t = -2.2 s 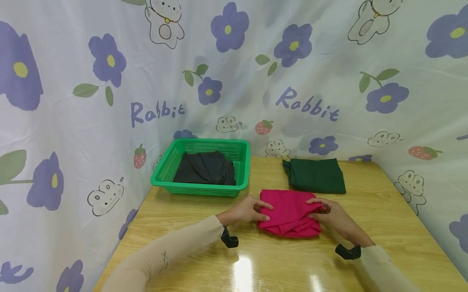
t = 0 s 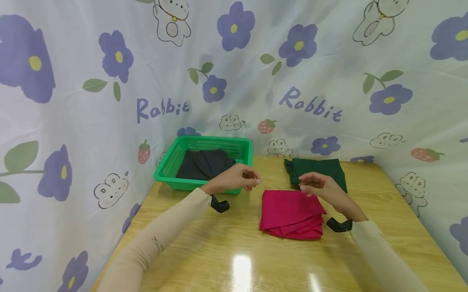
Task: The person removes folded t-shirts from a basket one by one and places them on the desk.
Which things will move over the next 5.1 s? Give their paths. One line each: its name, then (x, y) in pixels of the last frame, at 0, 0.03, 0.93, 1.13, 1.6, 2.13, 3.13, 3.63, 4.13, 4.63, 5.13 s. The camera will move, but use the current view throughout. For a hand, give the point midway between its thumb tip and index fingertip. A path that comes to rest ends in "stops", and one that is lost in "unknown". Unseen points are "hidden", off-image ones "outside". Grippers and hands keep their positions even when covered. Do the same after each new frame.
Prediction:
left hand: (252, 183) (250, 181) (206, 154) (197, 151) (190, 153) (187, 151) (189, 158) (186, 163) (183, 164) (186, 167) (185, 167)
right hand: (295, 185) (293, 183) (242, 157) (231, 156) (216, 158) (214, 160) (215, 165) (215, 167) (213, 165) stops

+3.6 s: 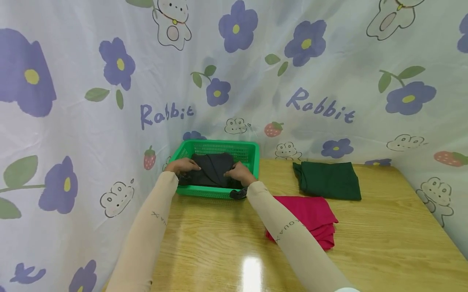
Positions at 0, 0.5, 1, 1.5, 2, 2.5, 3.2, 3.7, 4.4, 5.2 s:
folded dark gray t-shirt: (212, 170) (211, 171) (211, 171) (210, 172) (211, 170) (215, 170) (219, 168) (225, 168) (238, 167) (258, 168)
left hand: (190, 168) (188, 169) (191, 172) (190, 172) (189, 169) (189, 166) (190, 165) (194, 165) (207, 164) (224, 167)
right hand: (220, 172) (218, 170) (216, 172) (215, 171) (216, 167) (220, 164) (226, 162) (233, 161) (250, 160) (270, 164)

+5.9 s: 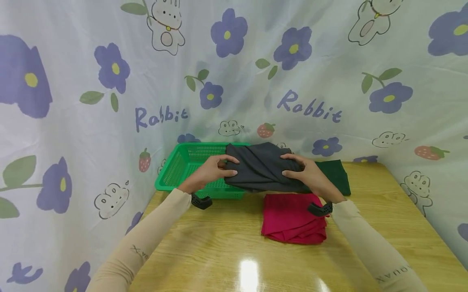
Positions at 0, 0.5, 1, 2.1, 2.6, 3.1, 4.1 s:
folded dark gray t-shirt: (264, 168) (277, 170) (287, 173) (325, 192) (341, 199) (357, 208) (366, 221)
left hand: (229, 169) (242, 171) (253, 174) (291, 192) (308, 199) (324, 208) (336, 222)
right hand: (275, 165) (290, 168) (303, 172) (343, 193) (359, 199) (374, 207) (381, 219)

